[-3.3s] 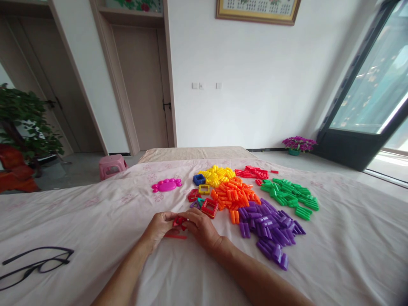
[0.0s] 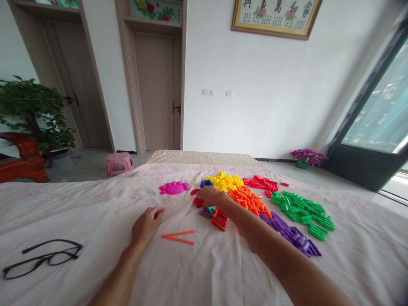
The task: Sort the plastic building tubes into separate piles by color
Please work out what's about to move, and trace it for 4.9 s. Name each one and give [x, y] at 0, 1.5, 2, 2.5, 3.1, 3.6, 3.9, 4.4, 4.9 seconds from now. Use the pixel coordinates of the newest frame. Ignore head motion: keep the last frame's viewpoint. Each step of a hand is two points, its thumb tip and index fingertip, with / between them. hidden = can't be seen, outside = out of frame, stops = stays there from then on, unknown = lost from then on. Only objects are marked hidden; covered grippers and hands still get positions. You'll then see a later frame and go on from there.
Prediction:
purple triangle tile: [205, 214] [205, 214] [205, 214] [205, 214] [205, 214] [190, 227] [191, 224] [192, 223] [203, 222]
teal triangle tile: [210, 210] [210, 210] [210, 210] [210, 210] [210, 210] [200, 220] [206, 223] [209, 222] [212, 220]
stack of red and orange square tiles: [220, 219] [220, 219] [220, 219] [214, 219] [211, 207] [212, 204] stops
left hand: [159, 214]/[163, 211] [159, 214]/[164, 211] [159, 214]/[164, 211] [159, 214]/[164, 211] [163, 213]/[168, 211] [189, 231]/[195, 222] [188, 230]/[194, 225] [188, 228]/[194, 226] [200, 225]/[203, 224]
right hand: [202, 205]/[202, 203] [212, 205]/[212, 201] [201, 214]/[201, 206] [222, 224]/[210, 215] [216, 214]/[206, 207] [203, 220]/[201, 222] [211, 216]/[207, 221] [209, 227]/[208, 220] [213, 224]/[211, 218]

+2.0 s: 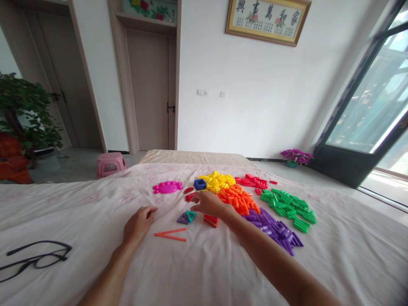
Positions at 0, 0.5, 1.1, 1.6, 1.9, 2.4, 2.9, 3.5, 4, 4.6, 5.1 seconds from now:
orange plastic stick: [170, 237] [170, 237] [170, 237] [170, 237] [170, 237] [170, 237] [170, 237] [180, 235] [174, 212] [183, 217] [183, 217]
purple triangle tile: [182, 219] [182, 219] [182, 219] [183, 224] [183, 222] [185, 221] [195, 219] stops
teal triangle tile: [190, 216] [190, 216] [190, 216] [192, 217] [198, 220] [201, 219] stops
stack of red and orange square tiles: [211, 219] [206, 216] [203, 205] [204, 202] stops
left hand: [152, 213]/[156, 210] [152, 213]/[156, 210] [156, 212]/[161, 210] [181, 228]/[187, 219] [181, 227]/[186, 222] [180, 225]/[186, 223] [192, 223]/[195, 221] [173, 237]/[175, 234] [172, 215]/[172, 217] [163, 192]/[155, 187] [169, 190]/[164, 189]
right hand: [193, 212]/[193, 204] [213, 221]/[202, 212] [207, 212]/[198, 205] [195, 217]/[193, 219] [203, 213]/[199, 218] [201, 224]/[200, 217] [204, 221]/[203, 216] [206, 215]/[202, 214] stops

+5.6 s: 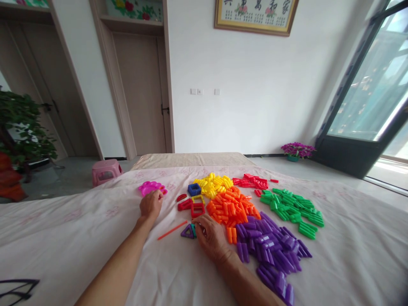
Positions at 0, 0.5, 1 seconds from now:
pink crab-shaped toy plate: [152, 189] [167, 177] [177, 183]
left hand: [161, 198]/[162, 198] [158, 181]/[156, 180] [169, 192]/[170, 185]

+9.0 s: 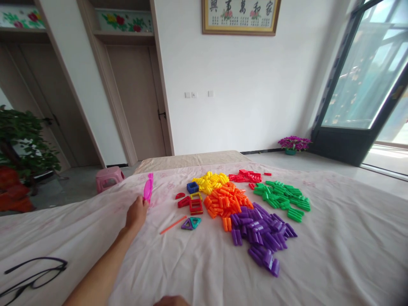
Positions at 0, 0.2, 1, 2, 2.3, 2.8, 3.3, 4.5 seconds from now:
pink crab-shaped toy plate: [149, 189] [152, 195] [211, 203] [210, 203] [209, 203] [209, 202] [209, 201] [206, 203]
orange plastic stick: [173, 224] [173, 224] [166, 234] [118, 252] stops
teal triangle tile: [195, 222] [195, 222] [195, 224] [108, 248] stops
red rectangular tile: [184, 202] [184, 202] [184, 202] [184, 202] [180, 204] [174, 206] [123, 227] [123, 227]
stack of red and orange square tiles: [196, 207] [196, 207] [196, 207] [196, 207] [193, 207] [137, 229] stops
yellow square tile: [195, 196] [195, 196] [195, 196] [195, 196] [195, 196] [195, 196] [195, 196] [166, 200]
left hand: [146, 201]/[148, 202] [147, 207]/[150, 206] [196, 231]/[196, 217] [184, 216]/[181, 200] [198, 217]/[194, 200] [172, 206]/[172, 208] [197, 209]/[197, 207] [169, 199]/[167, 191]

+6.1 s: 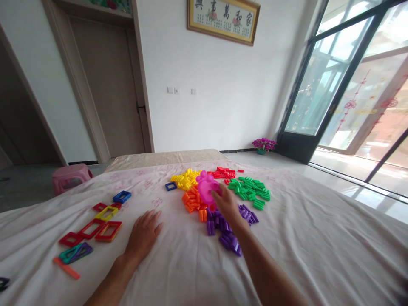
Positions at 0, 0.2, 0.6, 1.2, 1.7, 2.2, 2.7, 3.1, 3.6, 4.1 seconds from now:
pink crab-shaped toy plate: hidden [246, 193] [232, 204] [176, 210] [219, 178] [169, 197] [217, 194] [229, 181] [256, 178] [209, 190]
pile of purple building tubes: [228, 225] [228, 225] [221, 220] [157, 216] [142, 214] [133, 212] [132, 220] stops
pile of orange building tubes: [196, 201] [196, 201] [196, 201] [190, 192] [202, 192] [168, 220] [160, 218] [154, 215] [151, 215] [151, 215]
pile of green building tubes: [249, 190] [249, 190] [249, 190] [249, 190] [249, 190] [249, 190] [249, 190] [249, 190] [248, 189] [215, 206]
left hand: [160, 224]/[161, 213] [176, 232]/[184, 220] [236, 261]/[238, 241] [139, 224]/[143, 211] [174, 235]/[181, 220] [152, 218]/[156, 214] [197, 243]/[205, 237] [173, 228]/[178, 221] [185, 234]/[193, 224] [187, 238]/[195, 228]

